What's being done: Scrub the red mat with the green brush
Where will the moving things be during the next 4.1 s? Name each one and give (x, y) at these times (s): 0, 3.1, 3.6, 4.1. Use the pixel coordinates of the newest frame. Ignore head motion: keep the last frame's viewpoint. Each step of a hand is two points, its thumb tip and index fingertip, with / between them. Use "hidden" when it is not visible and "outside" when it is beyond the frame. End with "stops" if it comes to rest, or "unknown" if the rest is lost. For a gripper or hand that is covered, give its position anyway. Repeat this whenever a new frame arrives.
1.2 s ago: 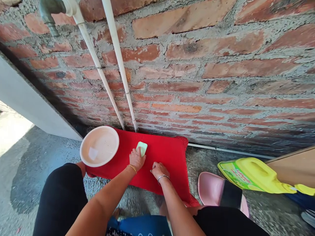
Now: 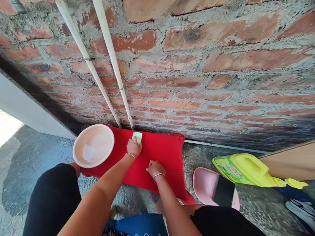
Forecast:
green scrub brush: (137, 138) (135, 167) (125, 147) (145, 148)
left hand: (141, 144)/(135, 138) (137, 175)/(132, 165) (130, 151)/(123, 145) (147, 156)/(142, 147)

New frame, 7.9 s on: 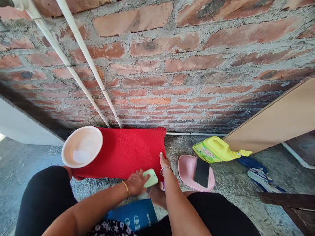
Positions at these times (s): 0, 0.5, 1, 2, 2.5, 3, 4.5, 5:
green scrub brush: (150, 178) (143, 143) (137, 169) (130, 133) (154, 152) (142, 156) (108, 171) (116, 176)
left hand: (145, 186)/(148, 172) (146, 151)/(141, 141) (133, 179)/(135, 167) (135, 137)/(128, 134) (154, 162)/(153, 150) (141, 160)/(141, 151) (107, 182)/(106, 167) (112, 187)/(112, 171)

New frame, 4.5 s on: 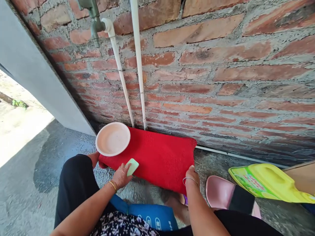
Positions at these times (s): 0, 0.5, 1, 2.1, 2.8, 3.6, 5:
green scrub brush: (131, 167) (139, 175) (144, 176) (144, 175) (151, 185) (134, 158) (149, 180)
left hand: (130, 177)/(130, 163) (134, 184)/(135, 168) (139, 185)/(141, 170) (141, 183)/(140, 169) (147, 196)/(150, 181) (136, 164)/(133, 156) (145, 189)/(147, 175)

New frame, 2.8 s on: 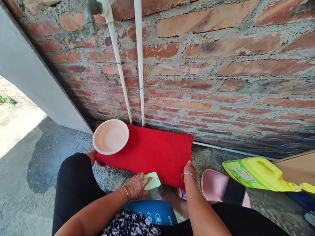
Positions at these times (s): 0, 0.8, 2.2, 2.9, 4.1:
green scrub brush: (151, 182) (133, 156) (149, 177) (152, 183) (158, 164)
left hand: (147, 193)/(150, 178) (136, 162)/(132, 154) (145, 185)/(146, 172) (147, 193)/(151, 179) (158, 174)/(156, 162)

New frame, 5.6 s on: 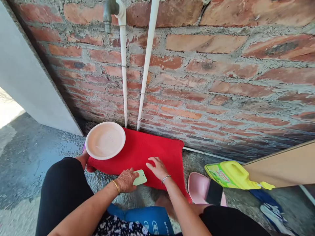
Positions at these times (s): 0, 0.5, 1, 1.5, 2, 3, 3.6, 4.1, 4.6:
green scrub brush: (138, 178) (137, 187) (140, 193) (161, 174) (181, 181) (157, 163) (155, 160) (168, 161) hidden
left hand: (134, 188)/(138, 177) (133, 189)/(134, 181) (135, 198)/(138, 187) (120, 170)/(118, 160) stops
right hand: (148, 163)/(147, 159) (132, 184)/(133, 181) (136, 200)/(136, 188) (156, 177)/(165, 174) (175, 181)/(183, 182) (154, 166)/(161, 160) (154, 163)/(159, 159) (164, 163)/(171, 161) unknown

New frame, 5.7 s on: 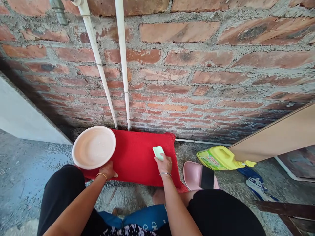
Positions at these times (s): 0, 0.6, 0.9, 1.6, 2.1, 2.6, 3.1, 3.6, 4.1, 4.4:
green scrub brush: (159, 153) (154, 152) (171, 156) (165, 154) (166, 153) (148, 151) (147, 151) (168, 152) (148, 148) (167, 149)
right hand: (156, 157)/(160, 154) (151, 156)/(155, 153) (163, 157)/(169, 156) (159, 156)/(164, 155) (161, 156)/(165, 154) (147, 155)/(149, 151) (146, 155)/(148, 151) (161, 153)/(166, 152) (146, 152)/(148, 149) (161, 150)/(166, 150)

